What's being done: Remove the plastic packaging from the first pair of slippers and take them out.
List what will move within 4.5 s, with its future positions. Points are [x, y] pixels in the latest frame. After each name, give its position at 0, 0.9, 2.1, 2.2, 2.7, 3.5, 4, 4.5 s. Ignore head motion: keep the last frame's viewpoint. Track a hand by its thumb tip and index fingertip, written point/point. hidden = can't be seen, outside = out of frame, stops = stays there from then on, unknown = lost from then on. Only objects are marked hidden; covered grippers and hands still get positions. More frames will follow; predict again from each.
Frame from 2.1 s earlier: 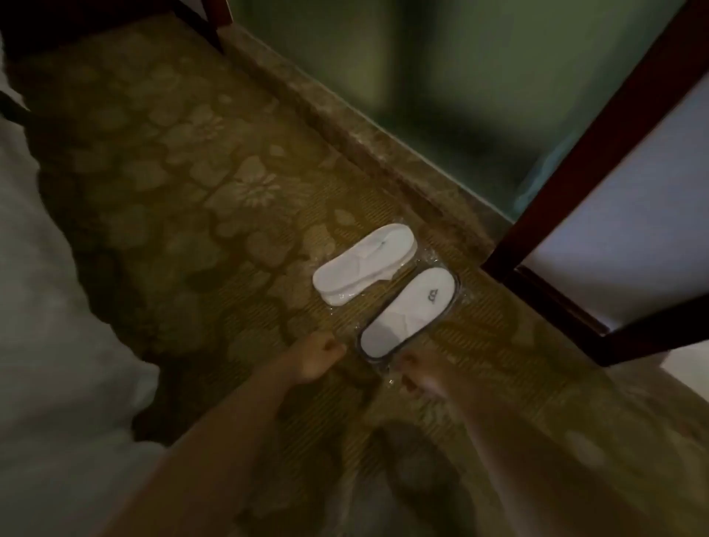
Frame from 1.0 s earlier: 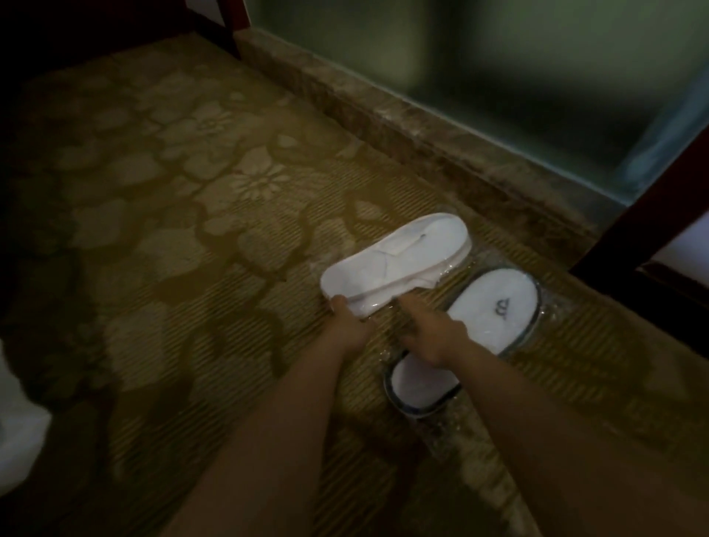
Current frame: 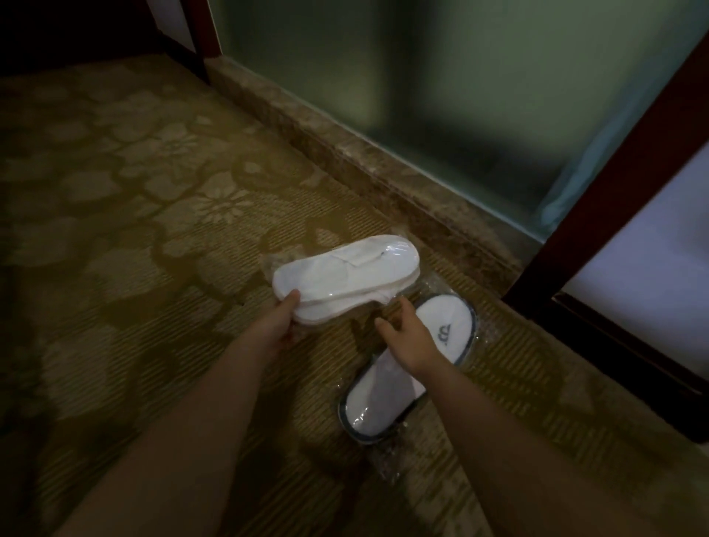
all-white slipper: [346, 269] [360, 227] [251, 189] [233, 193] [233, 202] [240, 204] [241, 211] [280, 203]
all-white slipper: [352, 301] [361, 277] [222, 233] [211, 237] [216, 244] [218, 244] [219, 250] [252, 240]
clear plastic bag: [343, 278] [360, 241] [251, 209] [233, 212] [225, 219] [230, 221] [238, 229] [266, 219]
left hand: [299, 291]/[298, 296] [241, 244]/[259, 260] [276, 197]/[270, 220] [266, 198]/[260, 226] [276, 208]/[267, 227] [284, 221]/[264, 237] [284, 231]/[260, 244] [311, 236]/[285, 242]
right hand: [374, 318]/[391, 294] [507, 233]/[494, 246] [372, 214]/[373, 215] [363, 221]/[382, 197] [353, 273]/[355, 252] [365, 261]/[369, 282] [409, 249]/[403, 261] [378, 272]/[378, 289]

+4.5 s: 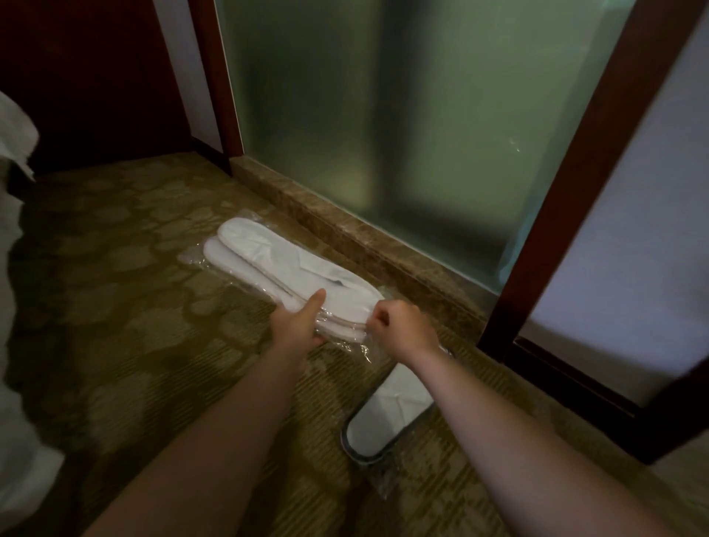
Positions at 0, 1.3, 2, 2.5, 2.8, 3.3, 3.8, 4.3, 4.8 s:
all-white slipper: [299, 270] [284, 283] [301, 268] [310, 280] [324, 285] [387, 289] [430, 315] [473, 309] [439, 303]
all-white slipper: [282, 296] [266, 309] [275, 296] [293, 316] [313, 322] [373, 323] [416, 346] [450, 328] [416, 323]
clear plastic bag: [290, 281] [294, 298] [306, 283] [265, 281] [268, 281] [339, 296] [340, 322] [295, 323] [327, 325]
left hand: [324, 292]/[303, 297] [296, 291]/[292, 300] [304, 289]/[304, 291] [278, 282]/[276, 290] [285, 289]/[281, 294] [270, 285]/[274, 289] [261, 318]/[265, 324] [245, 325]/[249, 324] unknown
right hand: [371, 316]/[370, 328] [379, 314]/[377, 314] [369, 304]/[364, 307] [389, 318]/[380, 311] [386, 306]/[389, 307] [453, 303]/[460, 291] [500, 321]/[505, 327] [511, 341]/[527, 355] [468, 340]/[478, 346]

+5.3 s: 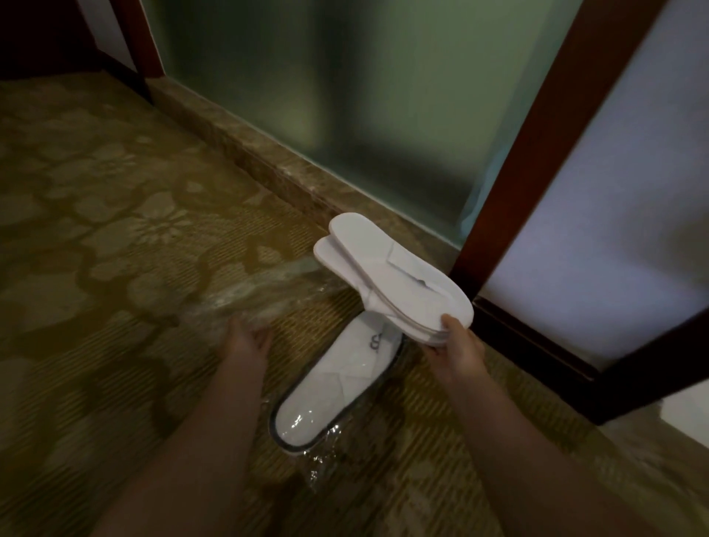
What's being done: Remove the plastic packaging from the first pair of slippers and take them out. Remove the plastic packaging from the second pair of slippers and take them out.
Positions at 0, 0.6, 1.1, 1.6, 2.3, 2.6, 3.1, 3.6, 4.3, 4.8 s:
all-white slipper: [399, 273] [346, 288] [202, 395] [96, 417] [51, 400] [11, 444] outside outside outside outside
all-white slipper: [374, 300] [335, 323] [260, 425] [252, 405] [257, 369] [223, 354] [158, 340] [108, 392] [66, 438] [38, 446]
clear plastic bag: [266, 299] [257, 315] stops
left hand: [249, 313]/[251, 317] [252, 285]/[254, 310] [282, 364]/[252, 282] [265, 340]/[192, 250] [123, 277]/[118, 265] [90, 336]/[104, 330] [76, 397]/[81, 412] [107, 493]/[117, 482] [104, 497]/[119, 482] [156, 422]/[150, 438]
right hand: [435, 317]/[442, 318] [424, 300]/[430, 298] [332, 272]/[343, 282] [235, 236]/[253, 244] [297, 252]/[310, 249] [273, 287]/[293, 284] [218, 328]/[243, 303] [182, 368]/[191, 343] [156, 401]/[164, 379] [215, 344]/[211, 353]

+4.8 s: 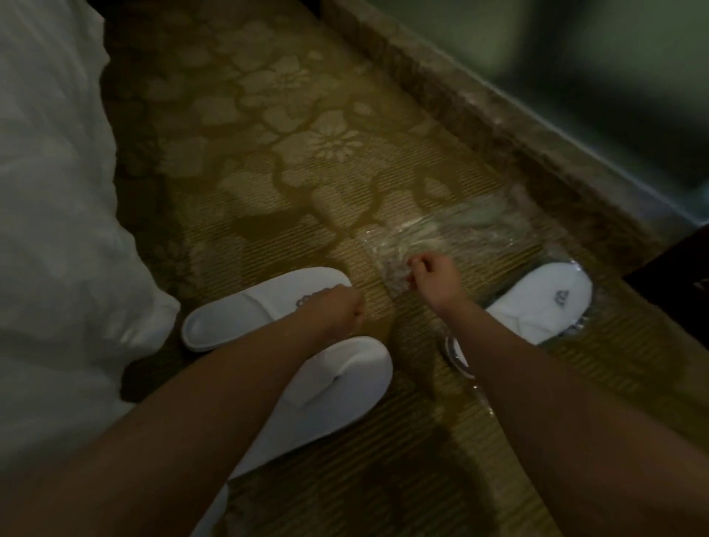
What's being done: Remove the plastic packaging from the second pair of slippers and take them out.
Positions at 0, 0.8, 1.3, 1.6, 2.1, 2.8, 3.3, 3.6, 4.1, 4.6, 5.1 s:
dark-trimmed white slipper: [530, 313] [522, 323] [530, 339] [549, 318] [533, 289] [470, 274] [412, 283] [410, 294] [409, 297] [416, 306] [433, 308]
clear plastic bag: [530, 318] [526, 329] [535, 343] [554, 324] [546, 296] [487, 274] [429, 287] [429, 300] [429, 307] [436, 314] [447, 313]
left hand: [361, 313]/[353, 324] [500, 341]/[469, 297] [530, 345]/[509, 333] [561, 339]/[513, 302] [541, 308]/[514, 294] [486, 159]/[450, 194] [461, 171]/[412, 209] [479, 192]/[407, 223] [459, 208]/[399, 225] [484, 223]/[417, 242] [507, 235]/[441, 258]
right hand: [414, 260]/[405, 268] [557, 316]/[571, 314] [552, 326]/[564, 321] [569, 309]/[593, 311] [568, 258]/[557, 257] [505, 253]/[506, 231] [575, 223]/[624, 147] [538, 263]/[535, 205] [549, 239]/[543, 231] [585, 226]/[572, 230] [610, 223]/[594, 230]

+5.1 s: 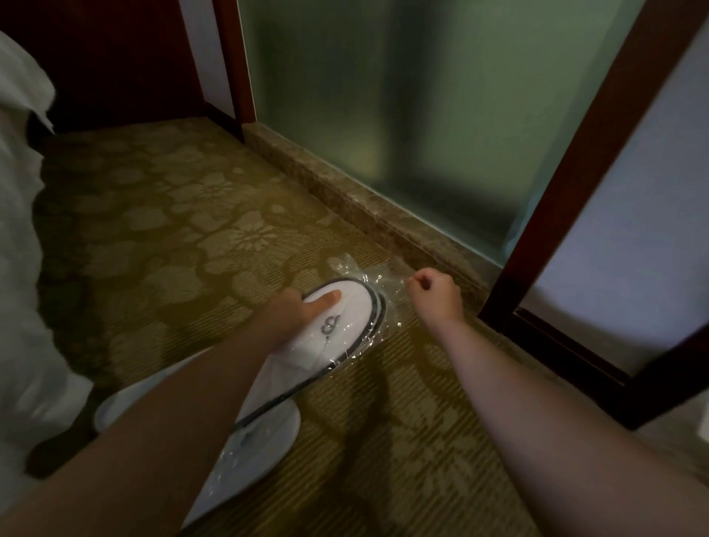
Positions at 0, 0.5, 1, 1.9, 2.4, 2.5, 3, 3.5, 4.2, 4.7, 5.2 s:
dark-trimmed white slipper: [304, 351] [308, 357] [314, 355] [304, 348] [305, 352] [310, 351] [340, 334] [362, 306] [393, 281] [420, 300] [465, 310]
clear plastic bag: [308, 351] [311, 354] [322, 349] [312, 345] [310, 348] [312, 350] [323, 345] [337, 320] [351, 284] [375, 297] [355, 306]
left hand: [342, 291]/[315, 315] [350, 310]/[331, 313] [346, 294]/[329, 321] [329, 287]/[309, 315] [327, 290]/[312, 314] [334, 290]/[316, 313] [342, 312]/[327, 317] [337, 302]/[298, 282] [315, 265]/[314, 277] [289, 283]/[291, 282] [267, 307]/[269, 304]
right hand: [407, 276]/[402, 282] [384, 284]/[381, 288] [426, 293]/[424, 292] [374, 309]/[370, 309] [366, 315]/[362, 311] [370, 306]/[366, 306] [411, 264]/[407, 274] [432, 268]/[432, 269] [477, 284]/[479, 294] [504, 296]/[505, 307] [550, 312]/[555, 331]

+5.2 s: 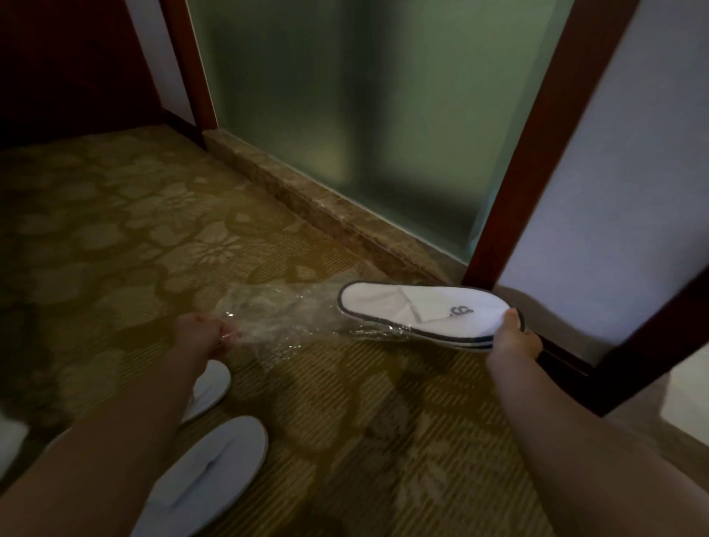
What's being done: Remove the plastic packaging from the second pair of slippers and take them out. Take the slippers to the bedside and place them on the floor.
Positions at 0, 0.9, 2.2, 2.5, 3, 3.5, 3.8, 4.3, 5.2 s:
dark-trimmed white slipper: [429, 313] [451, 272] [437, 295] [429, 308] [388, 343] [352, 390] [336, 360] [349, 348] [370, 411]
dark-trimmed white slipper: [431, 340] [436, 296] [426, 321] [421, 332] [371, 363] [302, 405] [297, 374] [299, 350] [281, 433]
clear plastic bag: [312, 320] [289, 318] [366, 370] [365, 383] [414, 308] stops
left hand: [222, 327]/[223, 325] [236, 308]/[240, 299] [347, 424]/[355, 428] [344, 404]/[342, 433] [346, 310]/[336, 320] [355, 327]/[360, 332] [322, 303]/[321, 309] [290, 301]/[289, 307] [263, 369]/[268, 384]
right hand: [509, 311]/[517, 329] [509, 320]/[512, 342] [490, 331]/[500, 349] [487, 329]/[500, 345] [461, 297]/[461, 302] [393, 271]/[393, 283] [351, 286]/[356, 297] [359, 297]/[360, 300] [383, 352]/[390, 350]

